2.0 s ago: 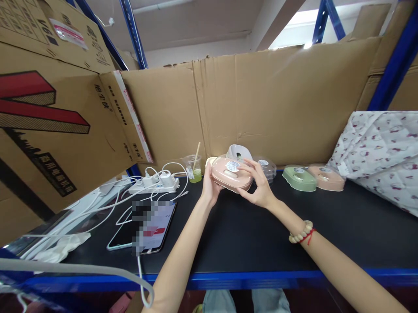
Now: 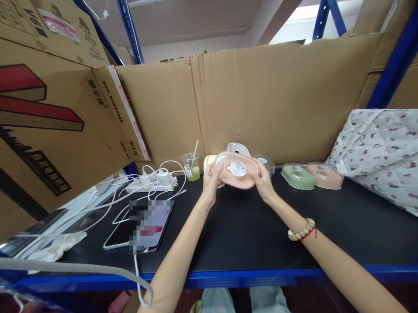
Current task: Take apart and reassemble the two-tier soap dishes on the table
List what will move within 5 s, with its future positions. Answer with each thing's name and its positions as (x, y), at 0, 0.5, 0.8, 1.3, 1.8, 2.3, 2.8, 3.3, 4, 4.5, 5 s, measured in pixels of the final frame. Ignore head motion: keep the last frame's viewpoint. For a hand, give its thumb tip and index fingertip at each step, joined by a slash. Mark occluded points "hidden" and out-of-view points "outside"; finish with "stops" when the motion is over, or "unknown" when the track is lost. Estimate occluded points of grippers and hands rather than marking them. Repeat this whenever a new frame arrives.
left hand: (226, 163)/(222, 161) (226, 163)/(223, 160) (227, 165)/(224, 161) (221, 161)/(221, 160) (216, 162)/(228, 164) (212, 165)/(223, 166) (207, 165)/(218, 169) (214, 159)/(230, 171) (231, 174)/(231, 170) (226, 176)/(231, 170) (220, 165)/(229, 167)
right hand: (247, 167)/(246, 160) (247, 167)/(247, 160) (244, 170)/(245, 161) (242, 172)/(244, 159) (255, 162)/(244, 161) (234, 193)/(235, 162) (235, 188)/(237, 167) (247, 173)/(245, 162) (249, 169)/(247, 162) (247, 171)/(245, 161) (242, 181)/(243, 162)

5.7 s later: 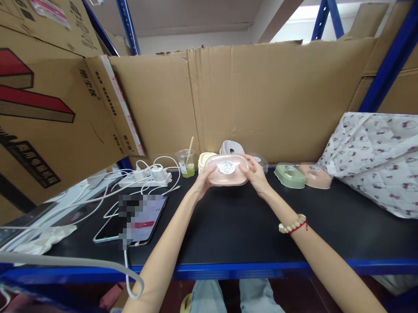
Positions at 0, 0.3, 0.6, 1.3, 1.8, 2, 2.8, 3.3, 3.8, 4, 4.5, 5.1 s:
pink soap dish with clear lid: (228, 170) (227, 171) (223, 175) (220, 174) (221, 171) (222, 170) (221, 174) (220, 169) (279, 147) (280, 158) (281, 163) (277, 172)
left hand: (217, 165)/(219, 160) (216, 164)/(217, 159) (211, 165)/(216, 163) (204, 157)/(214, 160) (200, 158)/(212, 159) (202, 156)/(213, 157) (201, 159)/(216, 162) (198, 156)/(210, 156) (200, 164)/(209, 163) (200, 164)/(208, 163) stops
right hand: (238, 165)/(237, 157) (238, 165)/(237, 157) (229, 179)/(235, 157) (221, 193)/(223, 170) (222, 190)/(227, 168) (224, 189)/(231, 165) (230, 179)/(227, 164) (224, 188)/(224, 168) (267, 156)/(287, 147) (273, 161)/(288, 157) (271, 165)/(284, 158) (267, 176)/(274, 168)

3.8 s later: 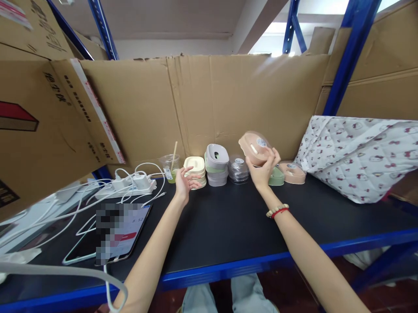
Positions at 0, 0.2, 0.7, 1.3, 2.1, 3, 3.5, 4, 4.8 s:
pink soap dish with clear lid: (256, 149) (260, 159) (261, 163) (258, 172) (255, 174) stops
lavender soap dish base: (217, 156) (217, 156) (217, 156) (217, 156) (215, 155) (218, 158) (221, 153) (220, 154) (201, 164)
left hand: (183, 169)/(194, 167) (183, 169)/(192, 167) (184, 170)/(192, 168) (185, 170)/(189, 168) (192, 177)/(195, 172) (188, 173)/(183, 169) (191, 172)/(187, 172) (190, 172)/(186, 169) (196, 165)/(202, 162)
right hand: (247, 158)/(264, 149) (254, 161)/(267, 157) (252, 165)/(264, 159) (250, 176)/(256, 168) (223, 174)/(219, 161) (224, 172)/(222, 167) (226, 167)/(227, 161) (225, 168)/(226, 160) (215, 177)/(206, 174)

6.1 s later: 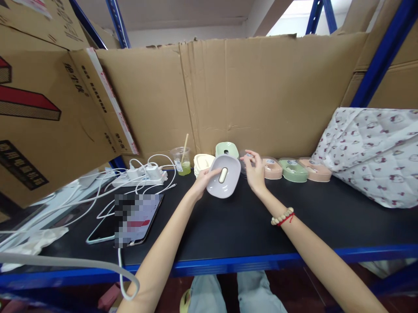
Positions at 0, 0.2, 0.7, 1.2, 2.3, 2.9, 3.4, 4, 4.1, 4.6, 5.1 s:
lavender soap dish base: (223, 177) (217, 170) (213, 165) (216, 164) (216, 164) (218, 166) (218, 166) (217, 164) (216, 163) (214, 164) (218, 158)
cream soap dish drain tray: (223, 175) (217, 169) (214, 163) (215, 162) (216, 162) hidden hidden hidden hidden hidden hidden
clear soap dish lid: (249, 159) (250, 159) (250, 160) (249, 159) (251, 150) (217, 160) (217, 160) (216, 160) (216, 161) (215, 164) (218, 160)
left hand: (223, 169)/(222, 172) (210, 164)/(213, 163) (206, 164)/(212, 160) (210, 167)/(212, 160) (209, 170)/(208, 162) (211, 157)/(214, 156) (211, 159)/(212, 155) (209, 161)/(210, 154) (209, 161)/(210, 155) (212, 157)/(211, 157) (213, 158)/(207, 155)
right hand: (245, 156)/(244, 152) (245, 163)/(250, 152) (245, 166)/(249, 158) (247, 163)/(250, 157) (245, 160)/(251, 152) (222, 178)/(223, 159) (220, 179)/(221, 160) (222, 176)/(223, 158) (223, 173)/(228, 153) (222, 171)/(225, 155) (219, 178)/(227, 154)

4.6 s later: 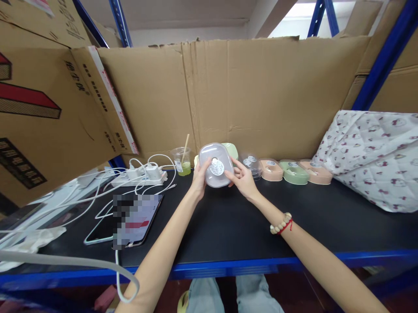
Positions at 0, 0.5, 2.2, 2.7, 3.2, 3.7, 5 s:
lavender soap dish base: (216, 165) (220, 159) (323, 164) stops
clear soap dish lid: (216, 165) (220, 161) (323, 161) stops
green soap dish base: (231, 150) (231, 150) (231, 150) (231, 150) (231, 150) (229, 154) (213, 168)
cream soap dish drain tray: (197, 161) (197, 161) (197, 161) (207, 163) (207, 164) (210, 171) (211, 169)
left hand: (213, 158)/(212, 158) (214, 159)/(208, 155) (207, 163)/(209, 160) (204, 170)/(203, 162) (206, 169)/(205, 171) (204, 172)/(202, 170) (205, 161)/(207, 162)
right hand: (223, 172)/(226, 156) (220, 180)/(228, 155) (317, 172)/(332, 170) (252, 162)/(251, 155) (232, 179)/(226, 162) (233, 175)/(225, 164) (219, 184)/(215, 177)

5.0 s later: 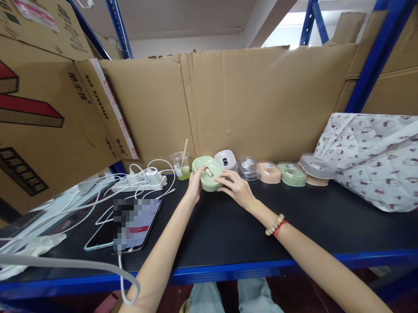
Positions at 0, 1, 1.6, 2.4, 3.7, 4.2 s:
green soap dish base: (208, 172) (218, 182) (218, 186) (223, 174) (219, 173) (218, 175)
cream soap dish drain tray: (209, 173) (218, 181) (216, 184) (221, 173) hidden hidden
clear soap dish lid: (248, 165) (248, 165) (247, 167) (249, 166) (219, 166) (219, 168)
left hand: (204, 165)/(206, 166) (217, 166)/(217, 168) (212, 165)/(214, 169) (212, 169)/(211, 163) (204, 162)/(212, 160) (206, 165)/(212, 162)
right hand: (217, 188)/(213, 180) (224, 173)/(224, 169) (242, 169)/(243, 164) (246, 166)/(247, 161) (227, 182)/(223, 171) (226, 183)/(223, 172)

